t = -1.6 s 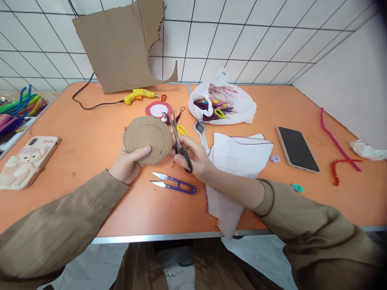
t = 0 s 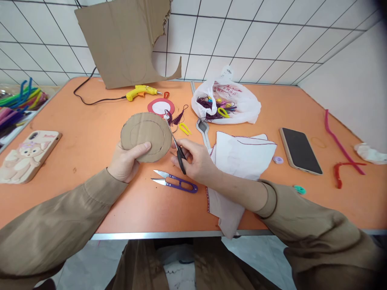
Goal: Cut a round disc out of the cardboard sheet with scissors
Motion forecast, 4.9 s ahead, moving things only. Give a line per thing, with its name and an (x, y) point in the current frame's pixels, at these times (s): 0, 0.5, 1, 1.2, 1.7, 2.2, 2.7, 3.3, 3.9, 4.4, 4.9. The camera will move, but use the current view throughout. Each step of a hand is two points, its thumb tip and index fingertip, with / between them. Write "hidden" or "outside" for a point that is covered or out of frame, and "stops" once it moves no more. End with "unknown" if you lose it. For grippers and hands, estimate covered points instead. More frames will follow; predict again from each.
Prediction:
round brown cardboard disc: (146, 137) (152, 140) (161, 140) (154, 136) (149, 132) (147, 130) (149, 131) (147, 131) (151, 133) stops
black-handled scissors: (175, 143) (186, 135) (187, 134) (184, 136) (179, 141) (177, 141) stops
left hand: (153, 142)/(145, 122) (156, 145)/(156, 128) (160, 149)/(163, 146) (155, 145)/(157, 140) (151, 141)/(150, 125) (152, 139)/(150, 134) (154, 141)/(151, 137) (152, 141)/(150, 137) stops
right hand: (171, 158)/(173, 153) (177, 148)/(175, 138) (176, 145)/(178, 137) (178, 148)/(176, 141) (176, 154)/(172, 149) (171, 156)/(171, 149) (173, 156)/(175, 153) (171, 158)/(173, 152) (174, 157)/(175, 154) stops

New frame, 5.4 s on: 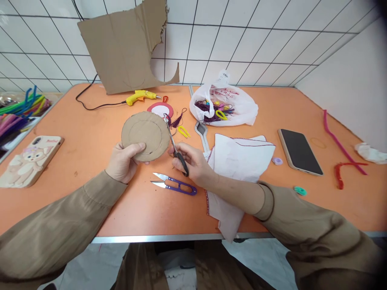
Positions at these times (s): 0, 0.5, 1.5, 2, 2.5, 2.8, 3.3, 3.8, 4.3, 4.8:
left hand: (148, 145)/(145, 143) (152, 147)/(151, 147) (149, 146)/(147, 147) (149, 142)/(145, 129) (149, 143)/(147, 136) (148, 143)/(145, 134) (146, 142)/(142, 127) (149, 143)/(146, 132) (148, 143)/(145, 135) (148, 142)/(144, 130)

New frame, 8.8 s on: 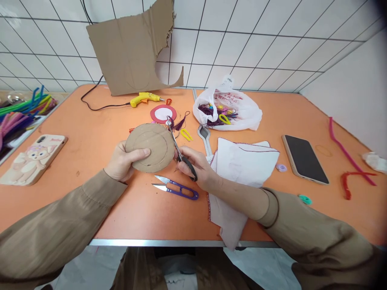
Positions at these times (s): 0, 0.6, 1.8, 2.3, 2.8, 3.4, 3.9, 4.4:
round brown cardboard disc: (150, 148) (150, 148) (159, 147) (162, 143) (158, 148) (147, 140) (150, 144) (148, 143)
black-handled scissors: (178, 150) (178, 149) (185, 145) (190, 142) (187, 144) (184, 147) (176, 154) (176, 155)
left hand: (153, 150)/(152, 142) (151, 150)/(153, 141) (162, 159)/(165, 144) (164, 157)/(166, 152) (162, 153)/(167, 145) (153, 145)/(153, 136) (157, 148)/(158, 140) (158, 147)/(155, 138)
right hand: (176, 164)/(177, 162) (175, 164)/(174, 160) (175, 158)/(177, 149) (177, 152)/(180, 145) unknown

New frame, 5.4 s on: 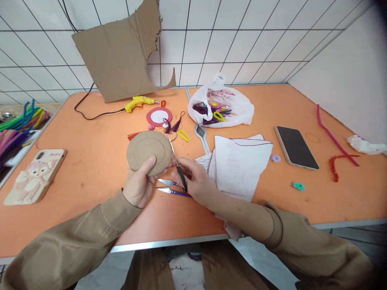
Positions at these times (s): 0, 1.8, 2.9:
right hand: (169, 177)/(169, 172) (171, 176)/(177, 174) (173, 178)/(180, 176)

